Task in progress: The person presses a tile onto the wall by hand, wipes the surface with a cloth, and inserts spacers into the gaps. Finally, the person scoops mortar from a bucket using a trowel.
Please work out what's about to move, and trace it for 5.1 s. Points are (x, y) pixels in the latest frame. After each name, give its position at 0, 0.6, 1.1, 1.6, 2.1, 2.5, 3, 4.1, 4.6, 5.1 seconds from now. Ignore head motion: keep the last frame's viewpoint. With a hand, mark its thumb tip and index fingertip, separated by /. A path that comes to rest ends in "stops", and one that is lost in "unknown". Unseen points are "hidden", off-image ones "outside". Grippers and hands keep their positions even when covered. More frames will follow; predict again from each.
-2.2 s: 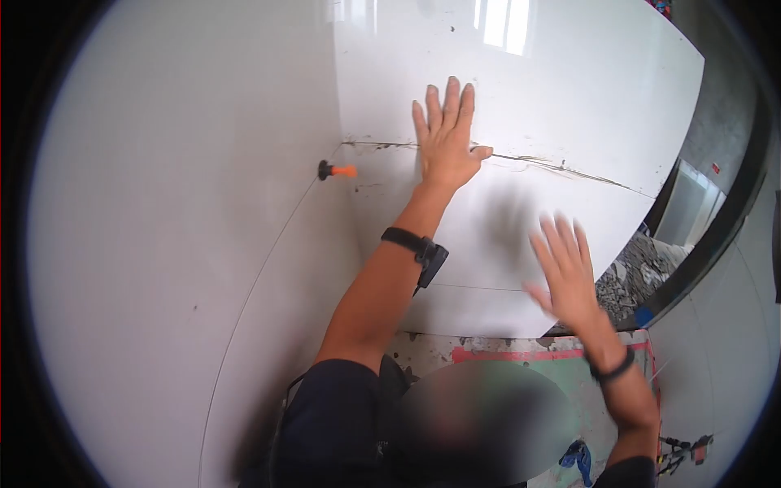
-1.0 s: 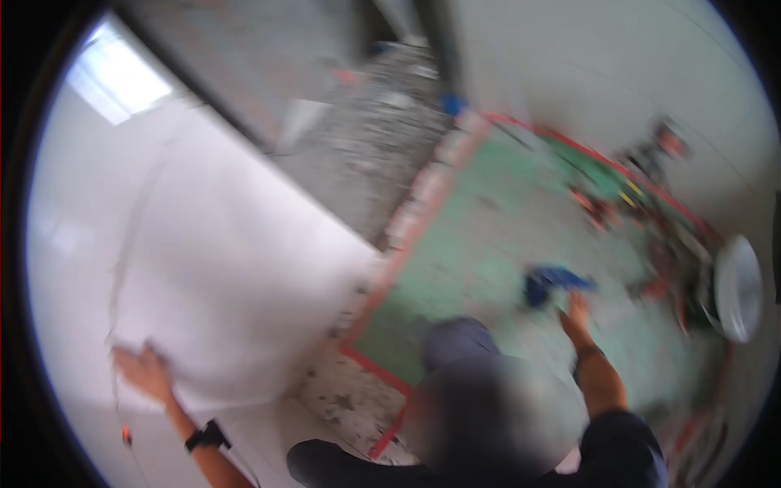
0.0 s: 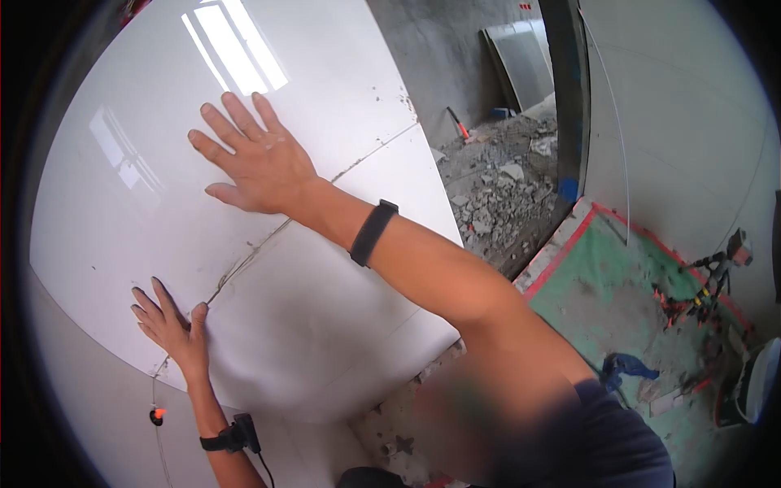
blue cloth: (625, 368) (625, 368) (625, 368) (625, 368) (625, 368) (625, 368) (626, 345) (208, 359) (247, 44) outside
left hand: (200, 300)/(153, 279) (201, 302)/(153, 281) (200, 361)/(161, 363) (201, 366)/(160, 365) (368, 423)/(348, 404) (472, 420)/(459, 397) (541, 373)/(525, 346) (308, 473)/(310, 468) outside/(317, 480) (315, 486)/(316, 480)
right hand: (204, 196)/(188, 145) (223, 167)/(212, 111) (227, 154)/(207, 113) (189, 243)/(159, 210) (589, 382)/(597, 365) (633, 386)/(640, 368) (640, 322)/(638, 312) (187, 325)/(174, 302) (239, 10)/(228, 22) outside

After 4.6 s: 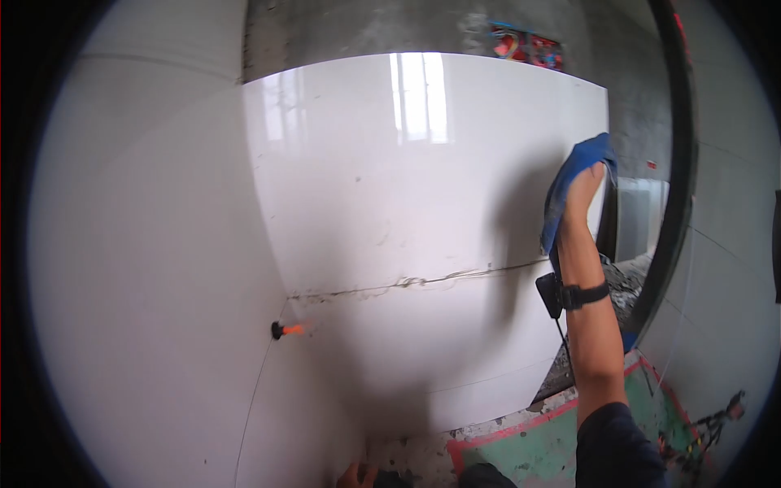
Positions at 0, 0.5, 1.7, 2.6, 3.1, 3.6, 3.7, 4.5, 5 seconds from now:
blue cloth: (578, 171) (568, 105) (313, 244) (412, 408) (403, 435) (338, 360) (324, 344) (327, 363) (325, 323)
left hand: (376, 470)/(367, 464) (370, 467)/(364, 464) (409, 470)/(400, 464) (374, 417)/(382, 402) (377, 425)/(363, 416) (373, 471)/(360, 463) (371, 476)/(358, 468) (374, 475)/(362, 465) (379, 480)/(365, 472)
right hand: (586, 151)/(574, 148) (550, 98)/(559, 82) (283, 264)/(268, 231) (376, 424)/(365, 402) (418, 424)/(410, 423) (313, 366)/(314, 358) (306, 346)/(306, 335) (328, 368)/(324, 343) (307, 337)/(305, 329)

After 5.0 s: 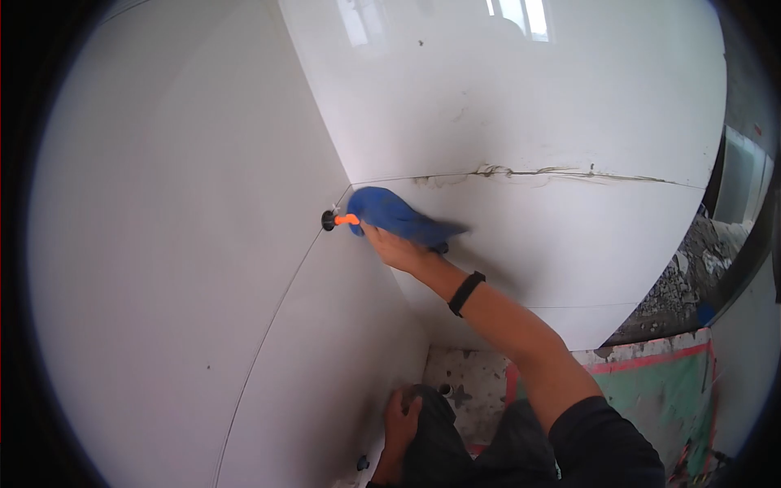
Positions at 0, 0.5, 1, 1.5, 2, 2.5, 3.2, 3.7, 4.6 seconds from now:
blue cloth: (393, 215) (485, 198) (699, 209) (739, 315) (648, 382) (619, 378) (446, 205) (474, 212) (698, 233)
left hand: (418, 399)/(409, 387) (422, 412)/(415, 398) (446, 408)/(439, 393) (545, 378)/(537, 349) (604, 397)/(604, 392) (594, 399)/(602, 380) (441, 386)/(437, 378) (438, 405)/(435, 396) (478, 409)/(467, 401)
right hand: (367, 230)/(368, 221) (452, 214)/(454, 193) (674, 197)/(684, 194) (726, 313)/(745, 293) (654, 391)/(681, 354) (624, 408)/(634, 364) (430, 224)/(421, 204) (478, 216)/(476, 206) (662, 224)/(683, 197)

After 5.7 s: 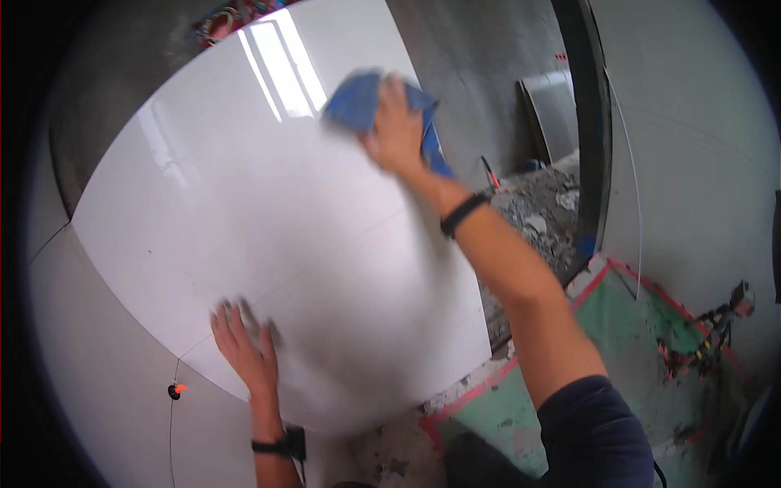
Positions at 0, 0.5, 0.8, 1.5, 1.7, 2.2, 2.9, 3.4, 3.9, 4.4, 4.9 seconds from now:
blue cloth: (378, 112) (364, 199) (354, 198) (331, 179) (346, 179) (385, 405) (384, 351) (391, 380) (256, 354) (164, 165) (221, 103)
left hand: (261, 328)/(234, 306) (278, 282)/(250, 253) (277, 280)/(250, 252) (278, 280)/(251, 252) (278, 280)/(250, 252) (309, 410)/(323, 377) (300, 455)/(321, 426) (352, 424)/(353, 414) (355, 464)/(354, 454) (330, 484)/(330, 478) outside
right hand: (358, 132)/(360, 97) (342, 236)/(330, 212) (317, 237)/(318, 209) (296, 222)/(306, 193) (302, 221)/(310, 189) (357, 466)/(342, 420) (359, 374)/(325, 353) (347, 418)/(347, 371) (252, 383)/(235, 378) (134, 208)/(123, 177) (176, 136)/(169, 99)

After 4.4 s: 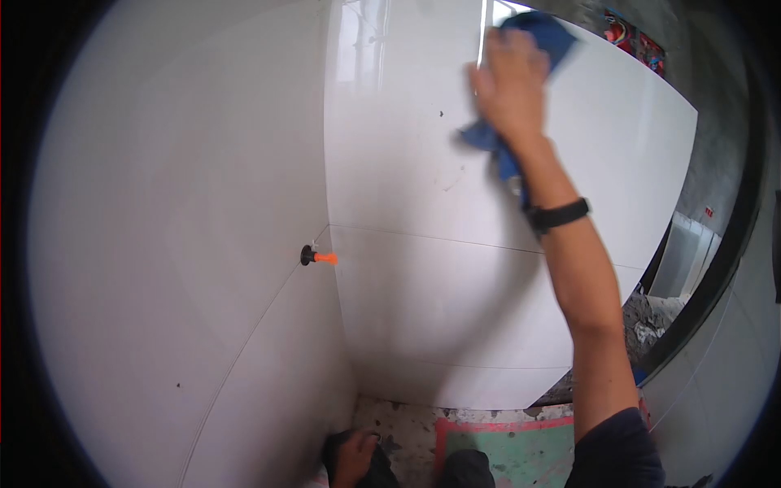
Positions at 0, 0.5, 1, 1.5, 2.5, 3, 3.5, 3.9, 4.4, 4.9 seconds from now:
blue cloth: (527, 73) (607, 91) (520, 381) outside stops
small white tile spacers: hidden hidden hidden hidden hidden hidden hidden (472, 408) (471, 411) (474, 442)
left hand: (376, 439)/(371, 432) (359, 454)/(354, 442) (366, 454)/(360, 444) (400, 451)/(389, 434) outside outside unknown
right hand: (474, 68)/(491, 35) (570, 75)/(588, 47) (527, 403)/(522, 396) outside (558, 482)/(554, 475) (467, 416)/(464, 411) unknown

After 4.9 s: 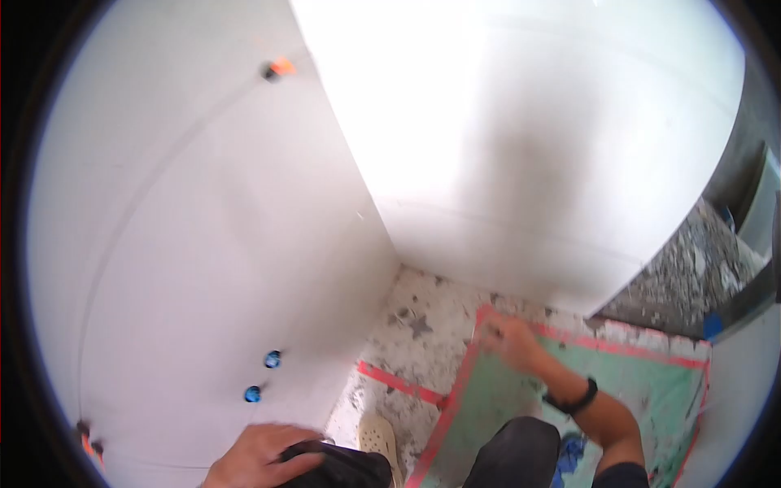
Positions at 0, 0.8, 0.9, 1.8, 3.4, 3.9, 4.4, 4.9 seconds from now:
large glossy white tile: (537, 18) (537, 18) (537, 18) (537, 18) hidden outside outside outside
small white tile spacers: (486, 329) (478, 363) (470, 335) (518, 186) hidden (360, 27) (479, 98) (599, 222)
left hand: (319, 462)/(318, 436) (457, 376)/(449, 374) (451, 350)/(445, 350) outside unknown
right hand: (480, 337)/(485, 334) (475, 372)/(477, 370) (472, 348)/(474, 347) (506, 188)/(511, 194) unknown

